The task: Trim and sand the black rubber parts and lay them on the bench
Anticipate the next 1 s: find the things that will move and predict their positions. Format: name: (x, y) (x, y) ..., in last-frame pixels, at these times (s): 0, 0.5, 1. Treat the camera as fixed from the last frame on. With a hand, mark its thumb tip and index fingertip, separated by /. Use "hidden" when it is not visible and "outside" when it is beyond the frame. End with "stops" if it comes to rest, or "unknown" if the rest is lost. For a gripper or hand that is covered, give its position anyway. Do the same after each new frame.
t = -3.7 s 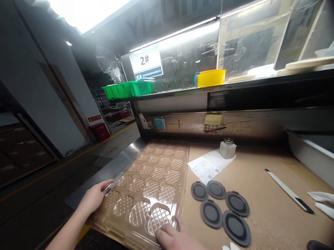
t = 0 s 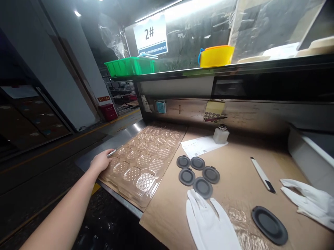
right hand: (202, 220)/(187, 202) (202, 224)/(187, 200) outside/(154, 233)

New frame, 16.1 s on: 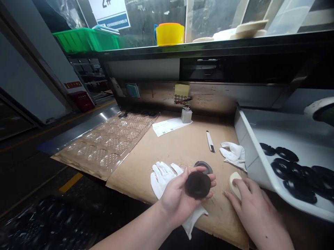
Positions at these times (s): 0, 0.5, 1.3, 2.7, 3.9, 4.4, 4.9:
black oval rubber part: (198, 185) (187, 178) (186, 175) (182, 177) (184, 178) stops
beige half-round sanding pad: (236, 185) (228, 194) (198, 190) (187, 172) (189, 175) (225, 191) (231, 194)
left hand: (187, 168)/(203, 169) (179, 163)/(192, 166) (179, 165)/(190, 167) (176, 163)/(190, 167) (177, 164)/(191, 167) (177, 163)/(192, 166) (178, 162)/(190, 163)
right hand: (230, 191)/(234, 186) (220, 194)/(220, 182) (199, 192)/(190, 181) (187, 176)/(181, 167) (191, 180)/(185, 170) (222, 170)/(222, 166) (232, 182)/(236, 175)

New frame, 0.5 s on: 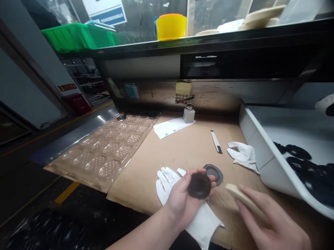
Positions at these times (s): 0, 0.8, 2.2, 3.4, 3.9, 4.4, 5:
black oval rubber part: (199, 185) (197, 182) (193, 184) (195, 185) stops
beige half-round sanding pad: (245, 201) (211, 197) (197, 177) (200, 181) (243, 197) (249, 201) (229, 198)
right hand: (239, 203)/(237, 188) (213, 200)/(202, 188) (198, 183)/(191, 173) (203, 187)/(196, 176) (238, 175)/(236, 169) (251, 188)/(252, 178) (227, 203)/(221, 189)

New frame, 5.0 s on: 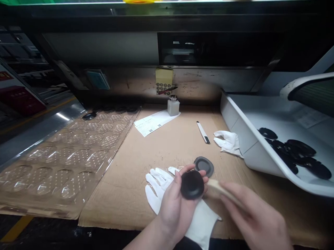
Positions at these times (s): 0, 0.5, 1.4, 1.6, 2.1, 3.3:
beige half-round sanding pad: (227, 194) (205, 191) (251, 186) (255, 189) (260, 185) (235, 182)
left hand: (178, 171)/(192, 167) (180, 172)/(194, 169) (185, 170)/(193, 167) (185, 171)/(194, 167) (186, 170)/(197, 168) (175, 171)/(192, 168)
right hand: (226, 200)/(219, 187) (209, 200)/(198, 184) (267, 174)/(244, 164) (276, 173)/(250, 164) (274, 180)/(262, 175) (207, 134)/(204, 125)

